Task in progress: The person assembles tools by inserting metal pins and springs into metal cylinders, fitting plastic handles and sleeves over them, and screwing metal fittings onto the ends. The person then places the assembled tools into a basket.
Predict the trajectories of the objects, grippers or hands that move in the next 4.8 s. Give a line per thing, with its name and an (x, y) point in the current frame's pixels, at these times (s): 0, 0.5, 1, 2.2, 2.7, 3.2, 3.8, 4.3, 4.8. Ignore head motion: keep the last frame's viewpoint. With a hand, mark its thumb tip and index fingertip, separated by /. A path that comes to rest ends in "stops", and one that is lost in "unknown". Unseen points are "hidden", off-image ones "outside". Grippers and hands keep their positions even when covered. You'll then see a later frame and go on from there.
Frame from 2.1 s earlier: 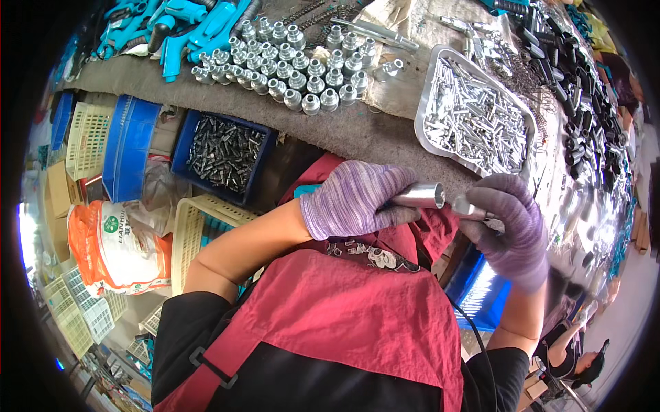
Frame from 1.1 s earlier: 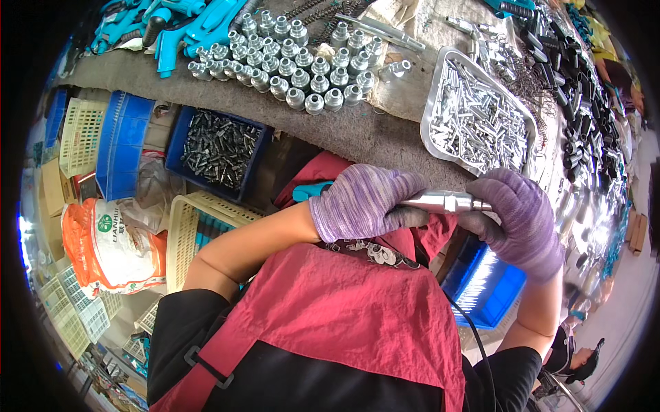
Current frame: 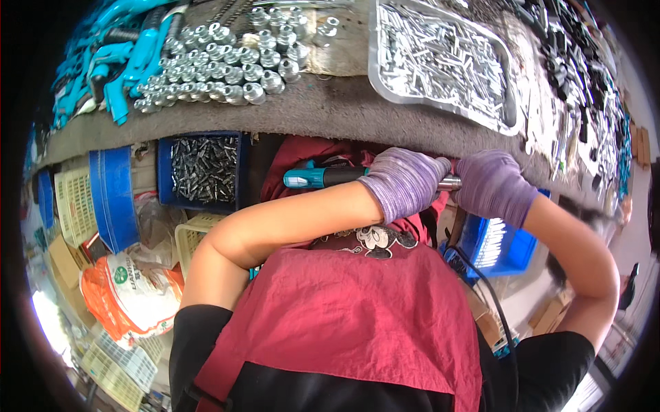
teal and black tool with metal barrel: (363, 177) (361, 173) (356, 173) (352, 168) (367, 180) (473, 145) (493, 177) (544, 249) (539, 227)
silver metal end fitting: (455, 182) (455, 188) (459, 188) (457, 183) (459, 199) (534, 130) (539, 113) (565, 148) (581, 174)
left hand: (438, 189)/(433, 173) (438, 202)/(436, 185) (440, 196)/(436, 184) (437, 192)/(435, 184) (439, 205)/(439, 187) (506, 166)/(508, 126) (545, 170)/(541, 123) (516, 365)/(523, 355) (476, 211)/(486, 216)
right hand: (461, 191)/(470, 185) (461, 190)/(469, 183) (458, 187)/(466, 175) (460, 188)/(465, 177) (459, 210)/(469, 196) (431, 197)/(448, 172) (438, 215)/(432, 189) (514, 240)/(514, 239) (507, 251)/(506, 248)

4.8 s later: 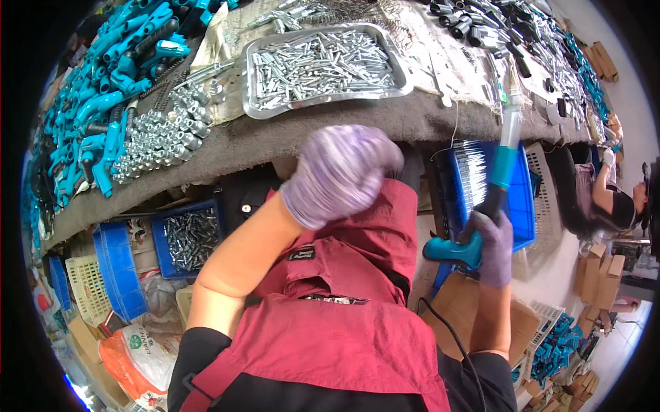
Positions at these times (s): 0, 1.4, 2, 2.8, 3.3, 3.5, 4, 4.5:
teal and black tool with metal barrel: (501, 173) (409, 198) (368, 199) (424, 193) (421, 209) (436, 232) (408, 225) (383, 222)
silver metal end fitting: (513, 91) (443, 199) (426, 212) (481, 172) (444, 102) (462, 159) (400, 175) (374, 187)
left hand: (373, 172)/(387, 172) (432, 218)/(431, 207) (419, 210)/(410, 205) (466, 209)/(457, 194) (484, 172)/(478, 168) (403, 149)/(415, 163) (211, 146)/(204, 137) (206, 141)/(200, 117)
right hand: (476, 215)/(477, 213) (454, 191)/(459, 184) (424, 217)/(427, 212) (407, 244)/(422, 211) (374, 253)/(382, 234) (414, 260)/(422, 253) (400, 243)/(411, 235) (385, 250)/(389, 248)

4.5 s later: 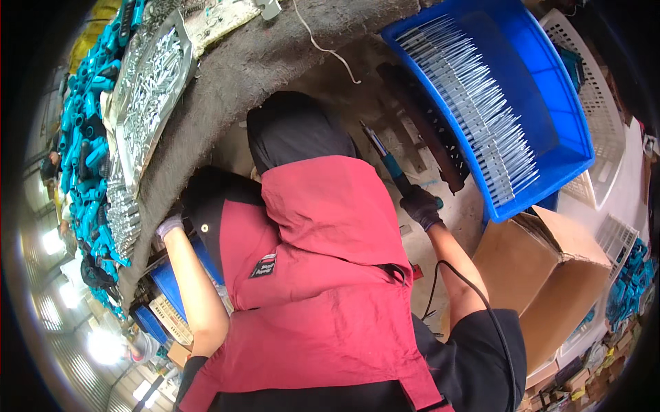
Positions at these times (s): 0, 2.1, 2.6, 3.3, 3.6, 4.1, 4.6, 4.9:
teal and black tool with metal barrel: (393, 167) (298, 172) (313, 166) (295, 172) (227, 248) (318, 183) (479, 320) (451, 230)
silver metal end fitting: (367, 130) (371, 161) (359, 155) (340, 147) (204, 164) outside (521, 369) (480, 208)
left hand: (172, 182)/(155, 171) (347, 174)/(343, 167) (360, 176)/(356, 170) (334, 168)/(331, 151) (239, 269)/(252, 209) (198, 196)/(205, 151) (193, 145)/(197, 132) (165, 147)/(173, 133)
right hand: (403, 200)/(410, 195) (369, 172)/(377, 155) (371, 199)/(389, 185) (338, 158)/(342, 122) (294, 250)/(294, 212) (242, 246)/(251, 222) (456, 280)/(462, 283) (430, 236)/(434, 240)

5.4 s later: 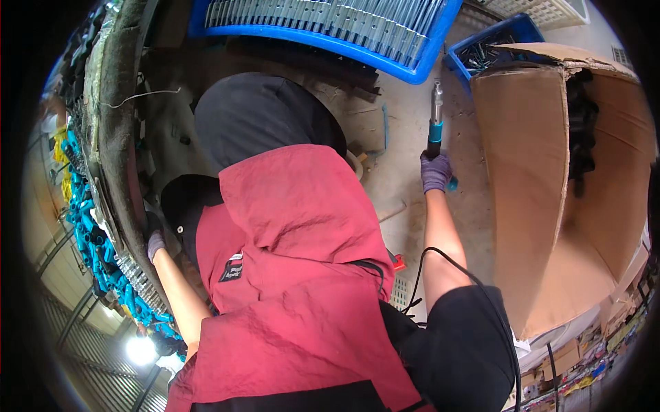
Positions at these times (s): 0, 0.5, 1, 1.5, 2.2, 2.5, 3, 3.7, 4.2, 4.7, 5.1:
teal and black tool with metal barrel: (435, 133) (425, 187) (86, 298) (232, 149) (264, 133) (267, 129) (258, 132) (476, 159) (433, 141) (442, 126) (437, 156)
silver metal end fitting: (437, 91) (412, 125) hidden (295, 134) (338, 120) (350, 129) (334, 121) hidden (435, 101) (448, 87) (440, 95)
left hand: (141, 219)/(141, 206) (232, 200)/(241, 177) outside/(50, 281) (293, 151)/(286, 126) (311, 137)/(307, 127) (314, 148)/(308, 135) (300, 140)/(293, 123) (173, 133)/(184, 71) (165, 168)/(161, 166) (162, 162)/(160, 157) (167, 179)/(176, 167)
right hand: (423, 152)/(434, 156) (416, 230)/(429, 224) unknown

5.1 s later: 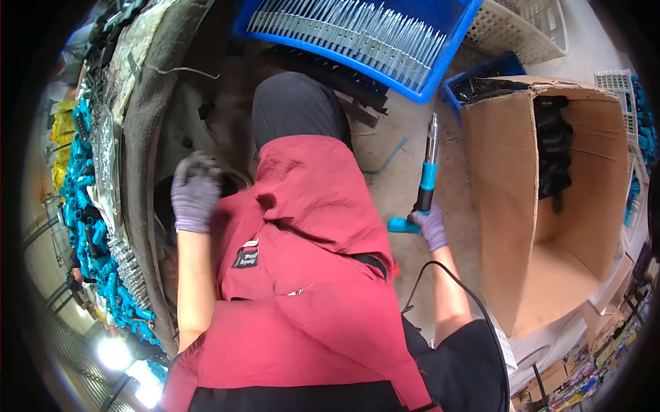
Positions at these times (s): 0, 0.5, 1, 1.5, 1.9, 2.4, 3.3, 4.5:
teal and black tool with metal barrel: (428, 175) (316, 170) (256, 126) (281, 125) (264, 126) (278, 123) (342, 240) (424, 146)
silver metal end fitting: (433, 122) outside (324, 102) (358, 127) (320, 105) (344, 110) (526, 24) hidden
left hand: (184, 165)/(196, 154) (366, 220)/(361, 136) (319, 119)/(320, 102) (327, 134)/(320, 128) (315, 118)/(320, 109) (320, 117)/(318, 113) (504, 230)/(484, 135) (154, 191)/(147, 181)
right hand: (412, 215)/(417, 210) (424, 240)/(519, 180) (325, 99)/(336, 82) (350, 153)/(365, 148) (316, 99)/(321, 85) (335, 121)/(351, 112) (298, 267)/(300, 230) (416, 170)/(426, 175)

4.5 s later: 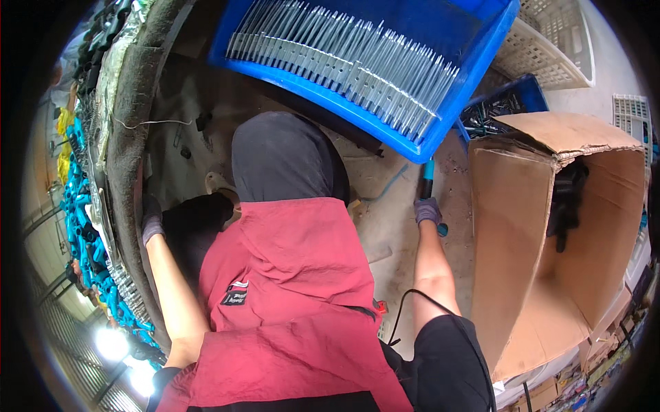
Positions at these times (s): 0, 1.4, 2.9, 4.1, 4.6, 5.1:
teal and black tool with metal barrel: (428, 173) (232, 199) (270, 180) (441, 223) (423, 189) (397, 242)
silver metal end fitting: hidden (290, 204) (342, 188) (484, 196) (428, 143) (384, 188)
left hand: (152, 204)/(146, 193) (283, 219)/(284, 195) (309, 200)/(312, 188) (154, 203)/(152, 189) (139, 202)/(144, 188) (168, 206)/(178, 202)
right hand: (417, 199)/(428, 203) (288, 205)/(300, 192) (330, 202)/(351, 183) (418, 236)/(433, 231) (407, 212)/(417, 213) (389, 274)/(400, 270)

